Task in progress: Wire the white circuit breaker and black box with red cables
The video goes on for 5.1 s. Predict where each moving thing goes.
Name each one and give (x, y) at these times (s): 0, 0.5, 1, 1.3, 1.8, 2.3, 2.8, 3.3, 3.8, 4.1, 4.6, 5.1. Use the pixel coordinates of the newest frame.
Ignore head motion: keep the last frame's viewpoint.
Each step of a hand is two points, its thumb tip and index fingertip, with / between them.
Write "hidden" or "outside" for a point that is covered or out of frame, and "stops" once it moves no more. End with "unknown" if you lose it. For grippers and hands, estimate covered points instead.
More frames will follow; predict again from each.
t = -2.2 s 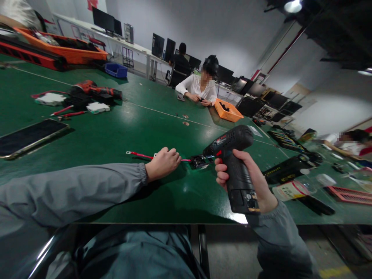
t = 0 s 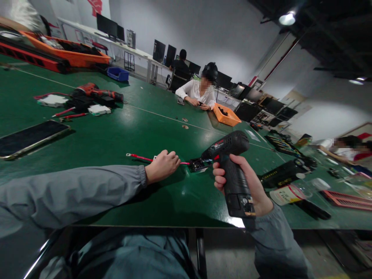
black cordless drill: (232, 165) (232, 167) (231, 167) (231, 167) (239, 172) (245, 169) (239, 178) (236, 178) (237, 179) (240, 183) stops
white circuit breaker: (155, 157) (155, 157) (155, 158) (155, 158) (155, 157) (155, 157) (155, 157) (155, 157) (155, 157) (159, 159) (167, 161) (165, 157)
longer bent red cable: (184, 164) (184, 163) (184, 164) (185, 164) (185, 163) (185, 163) (185, 164) (185, 163) (184, 164) (186, 164) (182, 163) (178, 157)
left hand: (176, 164)/(174, 165) (176, 164)/(174, 165) (176, 164)/(174, 165) (176, 164)/(174, 165) (178, 164)/(174, 164) (176, 163)/(174, 165) (177, 163)/(174, 165) (176, 163)/(175, 164) (176, 164)/(174, 165) (177, 167)/(180, 162) (160, 164)/(166, 154) (159, 161)/(164, 150)
right hand: (226, 157)/(217, 164) (227, 160)/(217, 165) (226, 161)/(216, 167) (227, 162)/(213, 165) (238, 165)/(221, 169) (238, 172)/(236, 166) (234, 180)/(237, 179) (232, 182)/(235, 182) (232, 181)/(237, 180) (206, 178)/(206, 163) (193, 172)/(192, 163) (188, 163)/(186, 155)

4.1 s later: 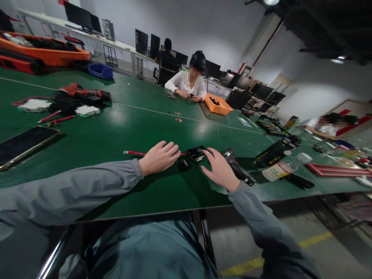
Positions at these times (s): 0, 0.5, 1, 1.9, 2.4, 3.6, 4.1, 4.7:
black plastic box: (196, 153) (199, 152) (192, 146) (173, 129) (170, 126) (137, 110) (123, 104) (122, 102)
white circuit breaker: (157, 152) (166, 154) (164, 151) (145, 137) (151, 144) (124, 124) (118, 119) (111, 114)
longer bent red cable: (184, 154) (180, 154) (175, 149) (154, 135) (156, 138) (125, 117) (114, 109) (112, 108)
left hand: (175, 158)/(178, 154) (159, 157)/(163, 147) (158, 154)/(161, 144) (143, 140)/(137, 133) (148, 146)/(154, 139) (128, 127)/(125, 122) (117, 117)/(113, 116) (113, 119)/(109, 113)
right hand: (204, 165)/(203, 151) (192, 162)/(189, 153) (185, 154)/(183, 146) (164, 132)/(161, 129) (161, 129)/(157, 126) (158, 169)/(150, 161) (159, 171)/(154, 165) (157, 172)/(154, 167)

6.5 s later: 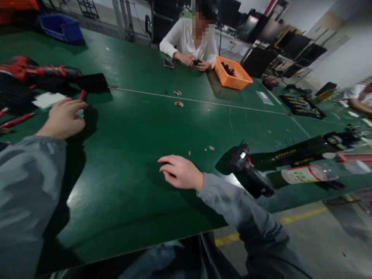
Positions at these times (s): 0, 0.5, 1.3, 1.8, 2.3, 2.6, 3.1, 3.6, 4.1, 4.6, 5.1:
black plastic box: (92, 82) (92, 82) (92, 82) (92, 82) (92, 82) (93, 82) (92, 84) (91, 87) (91, 88) (92, 90) (78, 88)
white circuit breaker: (79, 112) (78, 110) (68, 110) (68, 110) (63, 108) (84, 107) (98, 114) (95, 119) (92, 125) (88, 131) (64, 124)
short red cable: hidden hidden (140, 176) (168, 182) stops
longer bent red cable: (83, 95) (83, 95) (83, 95) (83, 95) (82, 95) (83, 95) (92, 99) (98, 103) (98, 103) (96, 102) (89, 103)
left hand: (83, 120)/(87, 106) (94, 118)/(82, 106) (181, 188)/(189, 186) (121, 118)/(124, 109) (103, 113)/(92, 105) (94, 111)/(84, 102) (107, 116)/(94, 111) (106, 118)/(99, 116) (108, 118)/(98, 114) (100, 108)/(91, 108) (78, 100)/(71, 104)
right hand: (165, 173)/(161, 174) (192, 145)/(189, 146) (178, 153)/(174, 153) (171, 169)/(164, 167) stops

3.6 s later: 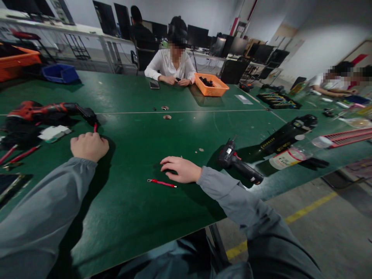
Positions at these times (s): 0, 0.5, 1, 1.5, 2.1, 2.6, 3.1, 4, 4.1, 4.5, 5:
black plastic box: (89, 115) (89, 117) (90, 118) (78, 118) stops
white circuit breaker: (94, 141) (92, 146) (90, 151) (69, 149) stops
short red cable: (162, 183) (162, 183) (162, 183) (162, 183) (162, 183) (162, 183) (162, 183) (167, 179) (164, 179) (161, 174) (161, 174)
longer bent red cable: (95, 128) (96, 128) (94, 128) (88, 129) (80, 131) (134, 141) (165, 171) (178, 169) (179, 165) (179, 165) (186, 172)
left hand: (104, 139)/(97, 139) (105, 139)/(96, 137) (98, 132)/(90, 134) (79, 128)/(73, 133) (81, 130)/(72, 133) (134, 144)/(132, 144) (162, 171)/(163, 167) (158, 177)/(163, 177) (157, 174)/(164, 174) (159, 167)/(165, 161) (160, 167)/(167, 162)

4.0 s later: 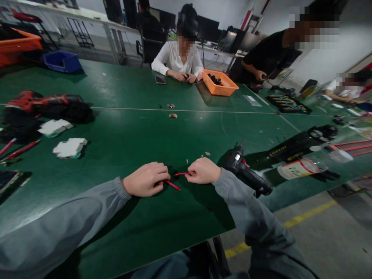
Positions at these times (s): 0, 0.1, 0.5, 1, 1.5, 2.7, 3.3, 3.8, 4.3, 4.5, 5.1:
white circuit breaker: (70, 147) (70, 147) (70, 147) (70, 147) (70, 147) (70, 147) (74, 150) (77, 151) (106, 160) (124, 166) (182, 154)
short red cable: (172, 184) (169, 185) (165, 179) (165, 179) (169, 180) (172, 182) stops
longer bent red cable: (184, 174) (185, 170) (184, 170) (193, 178) (193, 179) (196, 187) stops
left hand: (162, 182)/(168, 182) (162, 178)/(168, 179) (164, 171)/(171, 165) (165, 172)/(172, 166) (167, 175)/(171, 169) (116, 134)/(110, 136) (100, 132)/(86, 130) (99, 129)/(97, 128) unknown
right hand: (187, 175)/(197, 177) (187, 172)/(194, 172) (185, 171)/(189, 168) (184, 171)/(195, 174) (185, 165)/(185, 163) (185, 167)/(191, 168) (185, 168)/(192, 168) (185, 168)/(191, 169) (184, 167)/(189, 168) (183, 167)/(189, 168) (185, 163)/(188, 164)

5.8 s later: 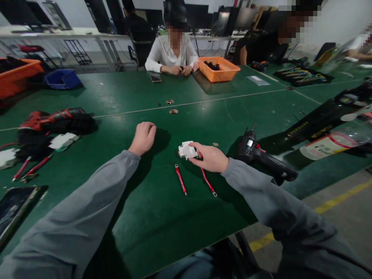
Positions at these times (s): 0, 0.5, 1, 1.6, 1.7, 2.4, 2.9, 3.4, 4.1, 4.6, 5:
black plastic box: (82, 123) (83, 124) (85, 123) (166, 148) (166, 148) (169, 152) stops
left hand: (155, 127)/(156, 128) (90, 130)/(70, 124) (93, 128)/(76, 125) (163, 155)/(161, 145) (163, 156)/(161, 144) (138, 137)/(137, 130) (94, 135)/(88, 133) (109, 132)/(107, 133) (163, 168)/(168, 167) (164, 167)/(169, 165) (165, 166)/(169, 163)

